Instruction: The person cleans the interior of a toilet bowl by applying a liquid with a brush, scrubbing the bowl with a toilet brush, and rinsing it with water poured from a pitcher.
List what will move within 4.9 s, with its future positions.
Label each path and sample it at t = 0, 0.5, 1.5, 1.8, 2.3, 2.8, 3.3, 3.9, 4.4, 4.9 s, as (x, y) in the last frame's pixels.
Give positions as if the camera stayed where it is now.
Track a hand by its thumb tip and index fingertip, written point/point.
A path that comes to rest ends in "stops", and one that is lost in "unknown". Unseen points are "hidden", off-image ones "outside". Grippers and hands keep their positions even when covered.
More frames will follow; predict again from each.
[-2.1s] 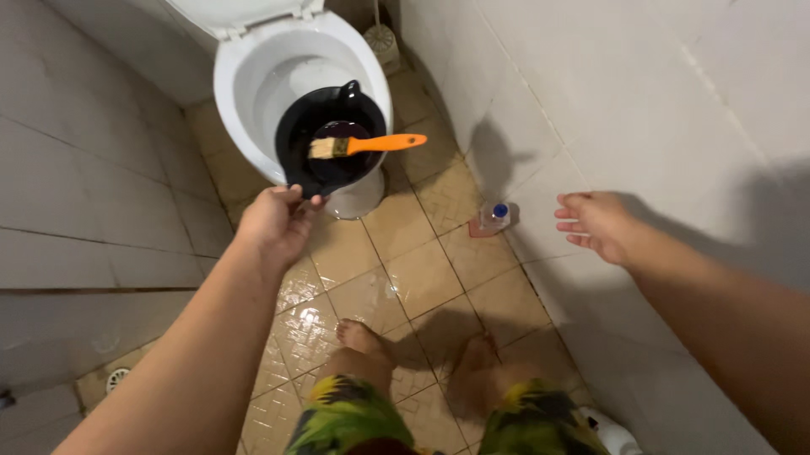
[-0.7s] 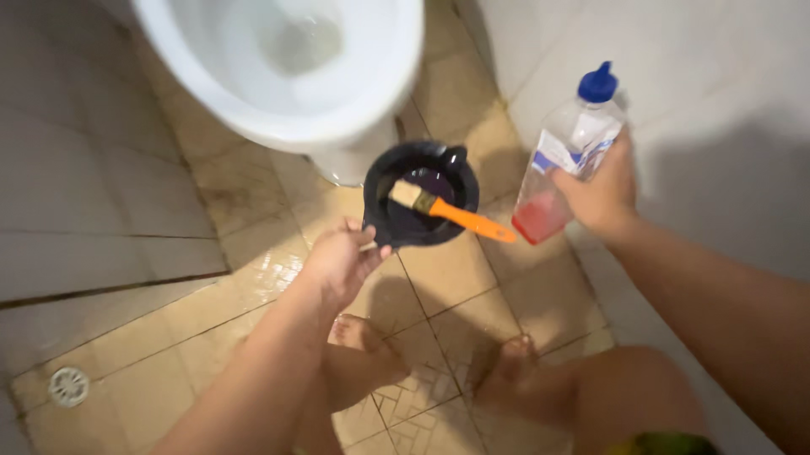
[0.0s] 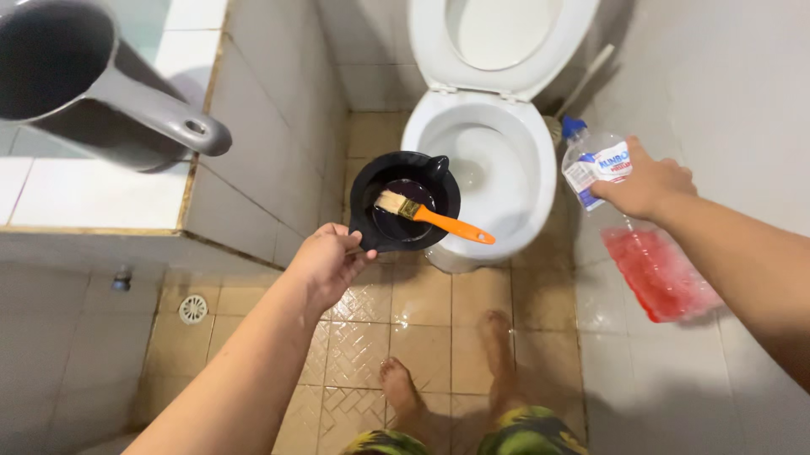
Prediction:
small black plastic bowl with spout: (405, 201) (382, 169) (379, 184) (381, 182) (356, 187) (355, 221) (479, 284) (523, 338) (522, 349) (530, 369)
orange-handled paintbrush: (433, 219) (408, 178) (403, 188) (406, 186) (387, 195) (386, 236) (498, 298) (528, 350) (529, 359) (530, 376)
clear cleaner bottle with blue cap: (629, 224) (601, 168) (603, 150) (601, 142) (579, 196) (542, 251) (710, 375) (602, 396) (576, 389) outside
left hand: (356, 236)/(349, 235) (340, 229)/(336, 229) (339, 247)/(337, 249) (341, 245)/(339, 247) (322, 244)/(321, 246) (316, 251)/(311, 250) (405, 283)/(401, 281) (476, 331)/(474, 329) (490, 350)/(490, 347) (479, 344)/(479, 341)
right hand: (593, 193)/(632, 137) (550, 158)/(560, 114) (572, 164)/(586, 131) (549, 138)/(569, 91) (567, 213)/(560, 206) (556, 218)/(568, 220) (645, 317)/(666, 306) (583, 383)/(621, 381) (582, 385)/(619, 386) (570, 389)/(600, 398)

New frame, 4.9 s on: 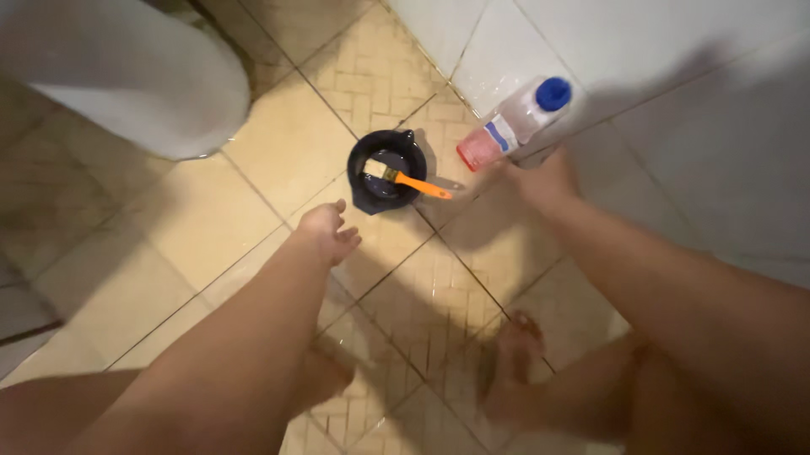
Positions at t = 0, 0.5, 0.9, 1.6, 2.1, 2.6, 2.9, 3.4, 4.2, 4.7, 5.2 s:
left hand: (338, 210)/(342, 204) (185, 162)/(228, 165) unknown
right hand: (491, 161)/(541, 138) outside unknown

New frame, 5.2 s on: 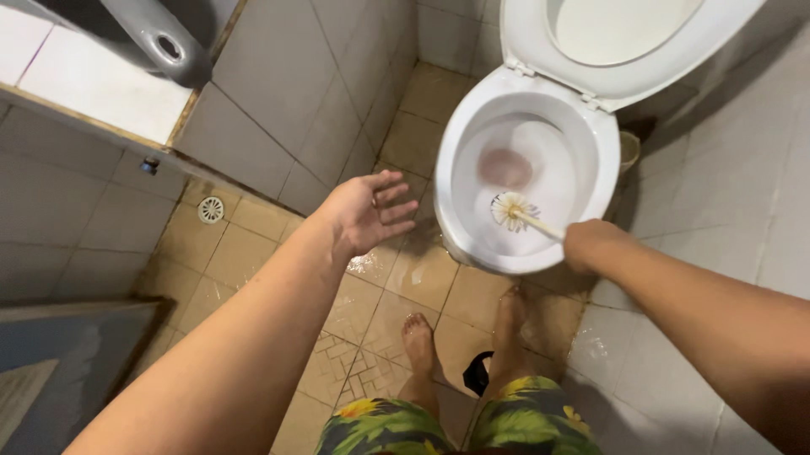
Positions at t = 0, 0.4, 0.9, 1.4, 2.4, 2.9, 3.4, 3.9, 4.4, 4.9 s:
white toilet brush: (542, 227) (550, 226) (549, 225) (575, 233) (537, 228) (523, 197) (533, 195) (555, 213) (540, 165) (535, 174)
left hand: (386, 176)/(400, 177) (391, 184)/(406, 184) (412, 184)/(428, 185) (410, 181)/(424, 184) (402, 180)/(417, 181) (399, 181)/(412, 180) (396, 181)/(407, 182) (438, 175)/(441, 172) (429, 160)/(440, 159) (407, 137)/(420, 139)
right hand: (579, 249)/(579, 249) (593, 253)/(591, 253) (605, 261)/(590, 248) (623, 263)/(622, 262) (607, 240)/(603, 239) (571, 226)/(576, 233) (584, 218)/(574, 204) (615, 229)/(598, 227) (564, 190)/(568, 194) (564, 202)/(561, 208)

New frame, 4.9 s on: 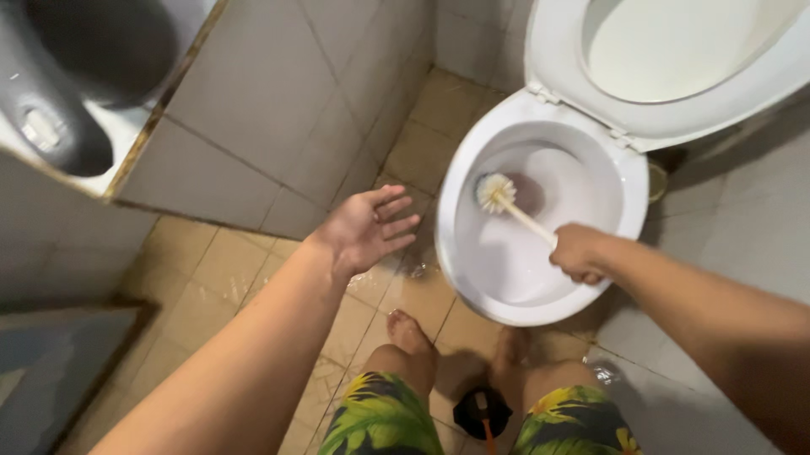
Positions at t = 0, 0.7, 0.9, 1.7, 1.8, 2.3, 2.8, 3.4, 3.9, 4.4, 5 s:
white toilet brush: (529, 222) (551, 222) (588, 228) (591, 245) (562, 255) (574, 251) (611, 229) (639, 210) (639, 220) (562, 177) (568, 223)
left hand: (385, 191)/(401, 191) (411, 175)/(420, 172) (417, 187)/(432, 185) (441, 189)/(449, 190) (439, 192)/(444, 191) (432, 195)/(443, 192) (421, 194)/(433, 194) (419, 188)/(433, 188) (421, 185)/(429, 183) (419, 176)/(433, 176) (428, 179)/(439, 179)
right hand: (557, 261)/(555, 266) (594, 258)/(599, 263) (641, 254)/(637, 245) (652, 273)/(645, 267) (625, 287)/(623, 279) (650, 275)/(639, 269) (691, 228)/(685, 229) (709, 221)/(704, 220) (698, 231)/(695, 234) (589, 190)/(608, 195) (600, 245)/(599, 251)

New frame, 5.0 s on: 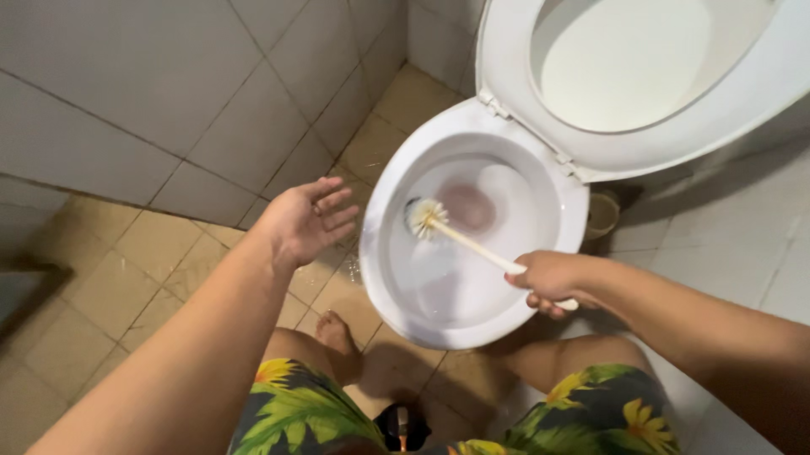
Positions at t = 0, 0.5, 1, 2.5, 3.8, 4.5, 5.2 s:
white toilet brush: (483, 253) (501, 200) (507, 201) (500, 255) (496, 209) (486, 226) (512, 246)
left hand: (323, 183)/(340, 184) (342, 183)/(358, 183) (346, 180)/(361, 181) (321, 176)/(341, 178) (343, 175)/(358, 176) (326, 176)/(343, 178) (323, 174)/(341, 174)
right hand: (512, 284)/(513, 289) (509, 217)/(509, 212) (523, 231)/(515, 230) (518, 274)/(513, 276) (513, 210)/(506, 217) (532, 253)/(532, 250) (561, 285)/(554, 279)

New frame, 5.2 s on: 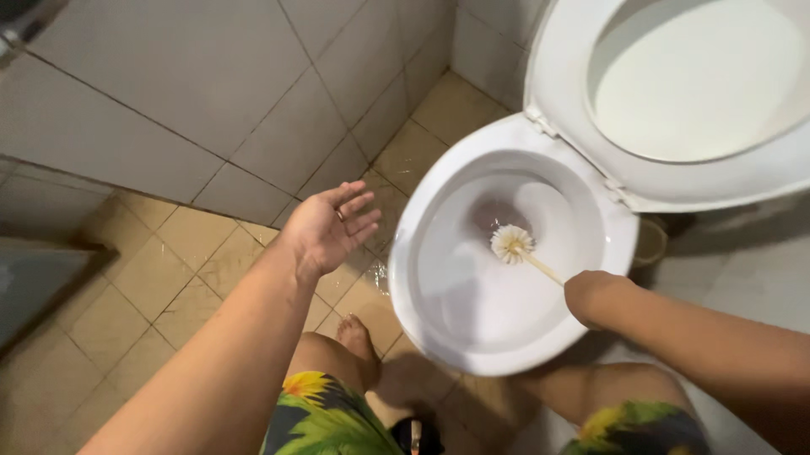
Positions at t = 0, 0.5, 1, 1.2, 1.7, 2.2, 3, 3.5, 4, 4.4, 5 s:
white toilet brush: (542, 267) (529, 239) (549, 202) (549, 200) (532, 224) (524, 230) (492, 249) (505, 223) (500, 218) (558, 266) (529, 206)
left hand: (344, 186)/(363, 186) (354, 192)/(369, 192) (343, 189)/(359, 190) (339, 192)/(355, 192) (329, 184)/(345, 184) (347, 196)/(360, 193) (312, 183)/(331, 184) (293, 183)/(314, 184) (291, 181)/(314, 182) (319, 185)/(337, 184) (341, 166)/(358, 167)
right hand: (595, 312)/(587, 305) (541, 259)/(545, 259) (564, 201)/(569, 203) (560, 200)/(574, 204) (553, 253)/(547, 250) (539, 250)/(545, 256) (534, 286)/(546, 286) (517, 255)/(520, 260) (510, 248)/(514, 254) (574, 280)/(578, 283) (536, 220)/(541, 221)

